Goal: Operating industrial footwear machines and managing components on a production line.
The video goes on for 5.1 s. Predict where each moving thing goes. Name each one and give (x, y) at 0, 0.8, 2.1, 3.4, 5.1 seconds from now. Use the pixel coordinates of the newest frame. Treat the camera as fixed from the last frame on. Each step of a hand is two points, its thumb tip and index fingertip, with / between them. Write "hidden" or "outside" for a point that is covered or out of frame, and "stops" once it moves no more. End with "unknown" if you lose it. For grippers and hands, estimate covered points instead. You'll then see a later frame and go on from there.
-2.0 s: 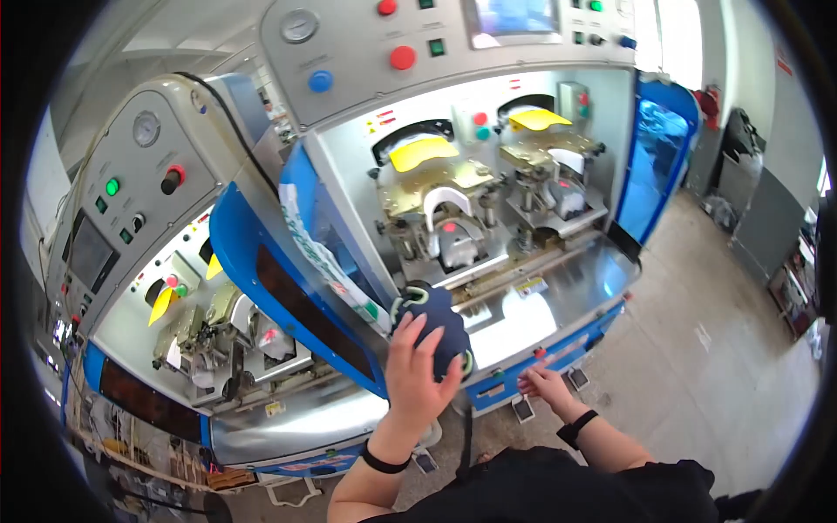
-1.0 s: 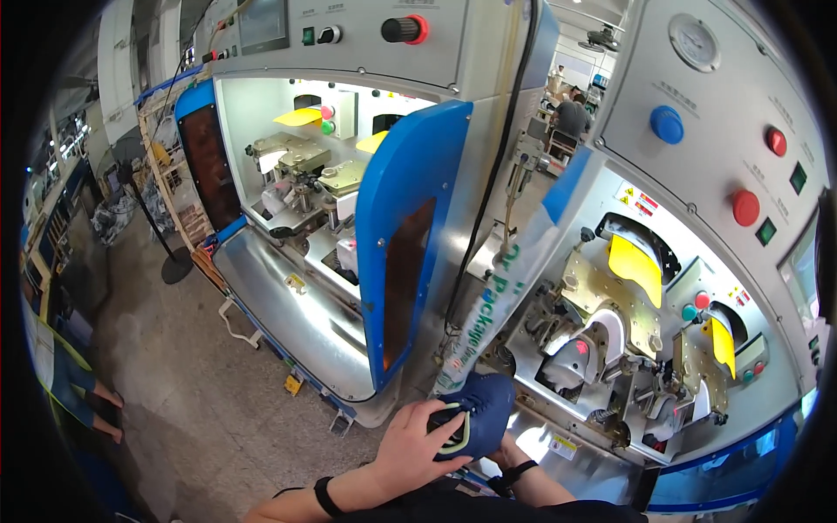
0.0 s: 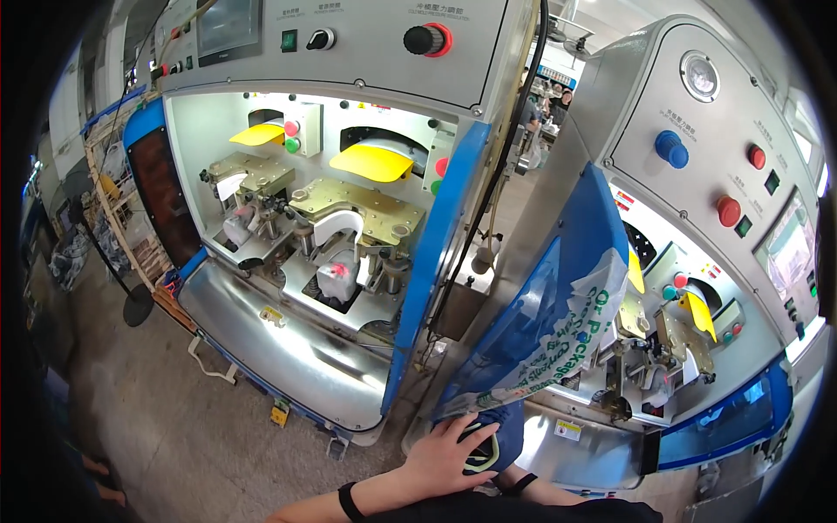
stack of navy shoe uppers: (492, 435) (492, 449) (493, 455) outside hidden
left hand: (494, 472)/(498, 426) (491, 473)/(496, 427) (479, 507)/(501, 461) outside unknown
right hand: (510, 387)/(493, 396) (514, 394)/(499, 402) (524, 424)/(506, 428) outside unknown

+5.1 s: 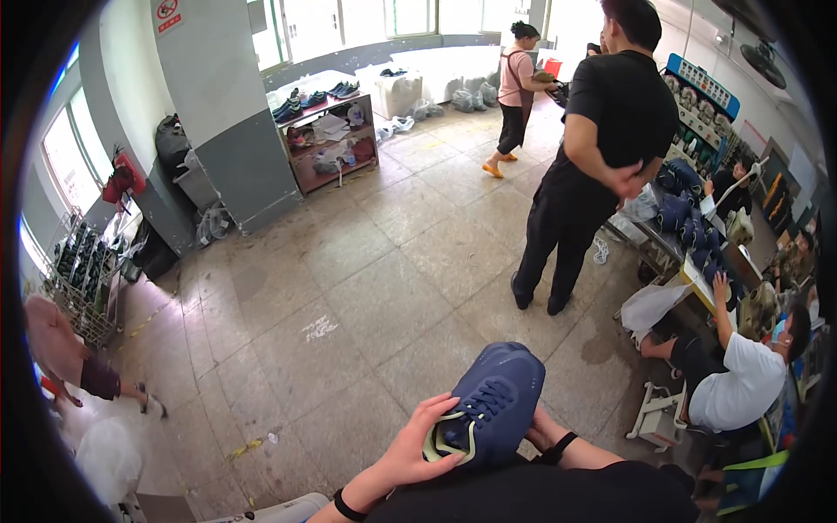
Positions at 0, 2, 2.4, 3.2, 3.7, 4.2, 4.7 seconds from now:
stack of navy shoe uppers: (492, 408) (466, 270) (496, 279) (594, 329) (606, 343) (644, 329) (661, 302)
left hand: (463, 457)/(458, 401) (424, 237)/(436, 226) (463, 242)/(475, 232) (589, 292)/(604, 279) (605, 309)/(624, 294) (646, 289)/(660, 281) (663, 261)/(668, 258)
right hand: (513, 394)/(497, 395) (495, 297)/(484, 299) (514, 307)/(504, 310) (597, 364)/(589, 356) (603, 380)/(594, 371) (641, 370)/(633, 363) (660, 339)/(653, 334)

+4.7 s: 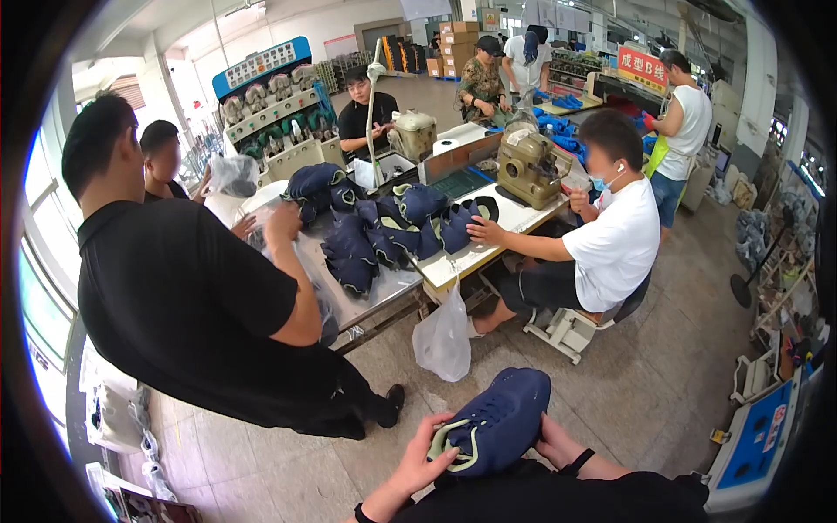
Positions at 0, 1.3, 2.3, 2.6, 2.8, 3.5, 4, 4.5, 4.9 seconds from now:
stack of navy shoe uppers: (497, 422) (503, 319) (498, 329) (495, 334) (490, 338) (471, 339) (422, 283) (373, 203) (354, 201)
left hand: (457, 450)/(449, 416) (506, 338)/(474, 324) (503, 358)/(469, 343) (501, 362)/(466, 348) (497, 364)/(461, 351) (475, 374)/(442, 360) (422, 344)/(388, 338) (364, 249)/(318, 245) (333, 238)/(304, 249)
right hand: (532, 407)/(517, 408) (513, 314)/(502, 324) (503, 321)/(491, 333) (500, 325)/(489, 339) (496, 329)/(486, 341) (480, 327)/(473, 339) (457, 268)/(452, 270) (429, 180)/(423, 180) (393, 196)/(393, 195)

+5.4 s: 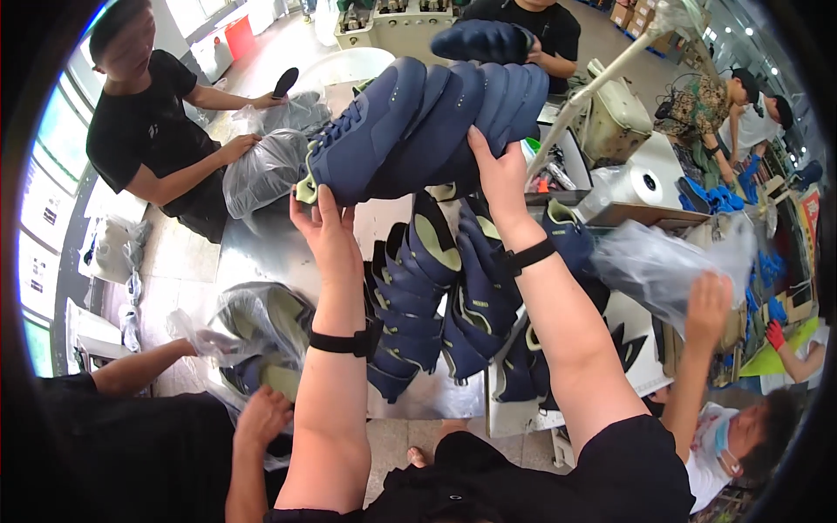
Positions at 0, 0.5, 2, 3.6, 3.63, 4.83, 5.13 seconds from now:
stack of navy shoe uppers: (425, 128) (419, 121) (407, 161) stops
navy shoe upper with green lining: hidden hidden hidden (444, 398) (448, 400) outside outside
left hand: (320, 193)/(300, 189) (344, 172)/(332, 178) (392, 386)/(387, 379) outside/(425, 514) outside/(422, 516) outside outside
right hand: (472, 131)/(484, 129) (455, 113)/(472, 114) (434, 316)/(434, 311) (472, 412)/(475, 408) (460, 422)/(463, 420) outside outside

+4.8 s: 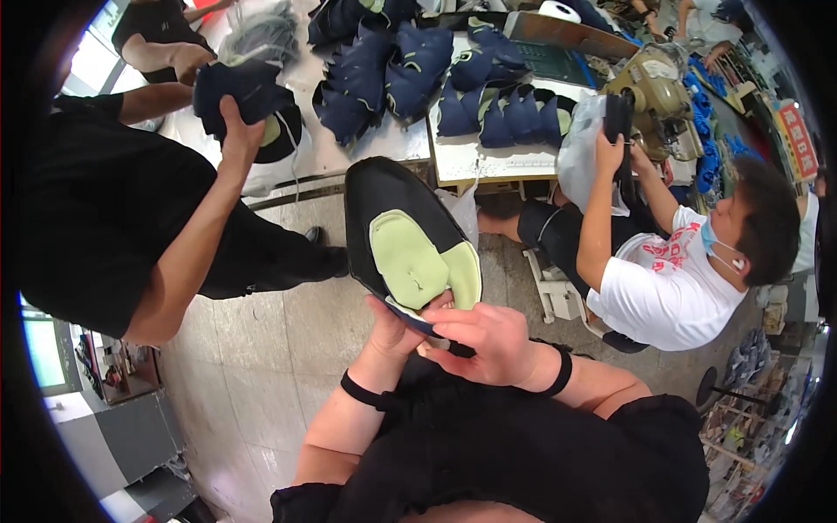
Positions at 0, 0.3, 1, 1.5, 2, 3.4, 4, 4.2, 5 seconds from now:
navy shoe upper with green lining: (412, 255) (489, 251) (439, 288) (442, 308) (375, 293) (526, 70) (526, 70) (526, 70) hidden
row of nested navy shoe uppers: (418, 69) (418, 69) (418, 69) (418, 69) (418, 69) (418, 69) (431, 58) (439, 61) (456, 66)
left hand: (361, 297)/(425, 256) (490, 342)/(448, 244) (360, 372)/(449, 298) (341, 312)/(435, 311) (359, 317)/(373, 277) unknown
right hand: (439, 345)/(444, 326) (514, 286)/(498, 250) (596, 277)/(579, 230) (538, 257)/(535, 218) (417, 365)/(424, 333) (439, 71)/(451, 46) (398, 85)/(404, 65) (410, 71)/(418, 65) (333, 117)/(318, 94)

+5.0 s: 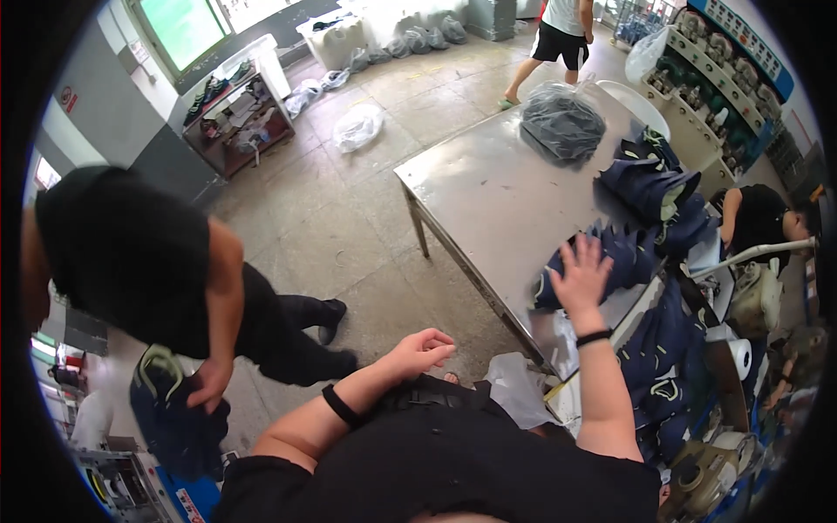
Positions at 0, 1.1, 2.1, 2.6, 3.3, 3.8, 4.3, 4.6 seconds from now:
row of nested navy shoe uppers: (602, 265) (631, 288) hidden hidden (622, 292) stops
left hand: (450, 349)/(450, 344) (403, 352)/(406, 348) (332, 378)/(329, 373) (326, 369)/(324, 364) (358, 373)/(361, 370) (393, 356)/(396, 350) (314, 377)/(310, 379) (284, 316)/(282, 319)
right hand: (555, 273)/(567, 244) (592, 289)/(603, 271) (458, 269)/(456, 252) (440, 288)/(436, 273) (483, 322)/(506, 286) (491, 324)/(500, 292) (475, 274)/(497, 261) (461, 230)/(486, 227)

